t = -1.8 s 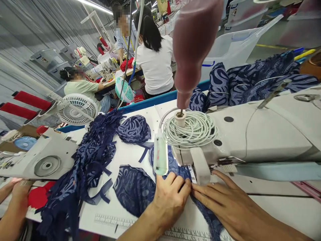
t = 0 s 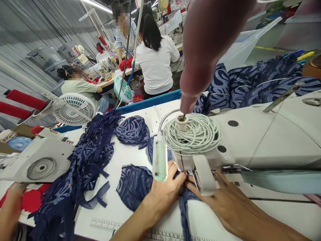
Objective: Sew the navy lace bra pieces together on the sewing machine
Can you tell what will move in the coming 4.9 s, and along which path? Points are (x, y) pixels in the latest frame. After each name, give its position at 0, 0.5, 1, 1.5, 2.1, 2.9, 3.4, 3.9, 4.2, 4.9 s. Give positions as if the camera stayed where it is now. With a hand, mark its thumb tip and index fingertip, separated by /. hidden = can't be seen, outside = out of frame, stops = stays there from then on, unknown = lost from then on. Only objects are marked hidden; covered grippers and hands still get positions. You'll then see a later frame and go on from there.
navy lace bra: (150, 181) (152, 183) (152, 181) (150, 184) (157, 186) (156, 183) (160, 190) (155, 189) (154, 185) (154, 184)
left hand: (179, 176)/(186, 174) (180, 178)/(185, 182) (178, 184)/(188, 179) (175, 181)/(183, 181) (184, 183)/(190, 181) (177, 177)/(176, 177) (171, 175)/(170, 179) (183, 175)/(186, 175) (181, 177)/(185, 175) (180, 177)/(188, 174)
right hand: (215, 197)/(189, 184) (210, 202)/(188, 191) (210, 202)/(189, 192) (203, 198)/(187, 181) (203, 209)/(190, 196) (204, 194)/(192, 186) (198, 173)/(193, 176) (202, 176)/(201, 182) (199, 188)/(192, 182) (205, 193)/(195, 196)

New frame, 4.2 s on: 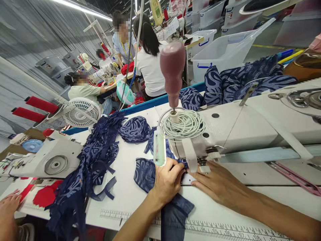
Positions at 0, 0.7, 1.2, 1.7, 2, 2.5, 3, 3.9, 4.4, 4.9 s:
right hand: (196, 177)/(191, 173) (202, 181)/(194, 184) (194, 175)/(187, 169) (194, 178)/(184, 170) (198, 176)/(190, 173) (200, 173)/(188, 171) (199, 174)/(189, 172) (203, 173)/(187, 167) (206, 170)/(199, 169) unknown

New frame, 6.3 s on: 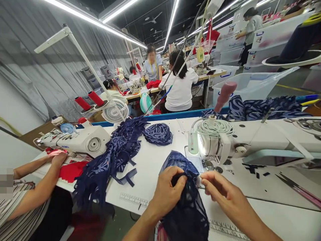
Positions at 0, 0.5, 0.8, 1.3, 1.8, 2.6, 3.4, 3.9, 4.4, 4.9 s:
navy lace bra: (186, 195) (183, 202) (184, 202) (188, 203) (188, 203) (186, 206) (188, 207) (189, 207) (189, 206) (189, 199)
left hand: (185, 178)/(186, 180) (175, 180)/(182, 172) (176, 181)/(183, 176) (181, 181)/(186, 184) (182, 182)/(182, 177) (186, 191)/(188, 191) (185, 184)/(184, 186) (187, 186)/(190, 181) (182, 183)/(183, 185) (181, 177)/(181, 178)
right hand: (199, 181)/(197, 183) (196, 185)/(190, 177) (195, 183)/(191, 184) (200, 184)/(192, 184) (191, 185)/(193, 190) (196, 195)/(197, 198) (191, 184)/(189, 190) (193, 185)/(191, 190) (200, 189)/(193, 187) (199, 188)/(197, 186)

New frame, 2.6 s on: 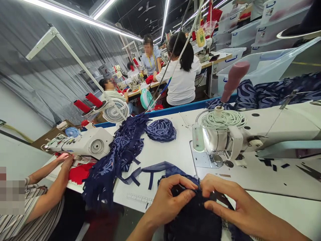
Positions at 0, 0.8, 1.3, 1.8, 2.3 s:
navy lace bra: (195, 209) (196, 209) (197, 210) (198, 209) (198, 201)
left hand: (194, 192)/(195, 192) (192, 184)/(191, 186) (195, 186)/(197, 181) (189, 183)/(189, 185) (187, 178)/(187, 178)
right hand: (205, 196)/(207, 199) (199, 184)/(196, 190) (201, 185)/(199, 190) (209, 189)/(201, 187) (208, 188)/(206, 186)

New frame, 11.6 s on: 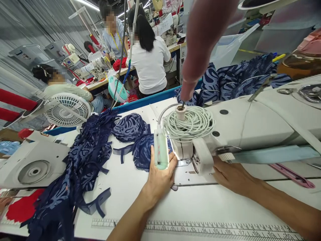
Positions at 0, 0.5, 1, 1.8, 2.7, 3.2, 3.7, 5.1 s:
navy lace bra: (148, 153) (148, 154) (143, 164) (193, 229) (193, 237) (156, 233) (164, 225) (170, 224)
left hand: (168, 166)/(178, 161) (173, 163)/(176, 162) (160, 170)/(164, 175) (192, 227)/(185, 209) (186, 211)/(183, 203) (144, 222)/(157, 231) (157, 229)/(168, 234) (163, 223)/(173, 221)

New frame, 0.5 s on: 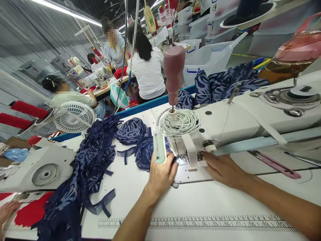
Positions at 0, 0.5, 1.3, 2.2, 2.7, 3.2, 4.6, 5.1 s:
navy lace bra: (149, 154) (145, 163) (191, 216) (190, 222) (157, 218) (164, 212) (170, 211) (166, 207)
left hand: (173, 161)/(175, 160) (161, 168)/(165, 174) (187, 209)/(183, 199) (183, 200)/(181, 194) (148, 211)/(158, 216) (159, 216)/(168, 218) (164, 211)/(173, 208) (172, 201)/(177, 204)
right hand: (204, 159)/(197, 159) (196, 163)/(198, 170) (206, 197)/(196, 184) (191, 194)/(193, 199) (174, 216)/(163, 205) (183, 218)/(178, 211) (181, 200)/(182, 193) (182, 202)/(184, 216)

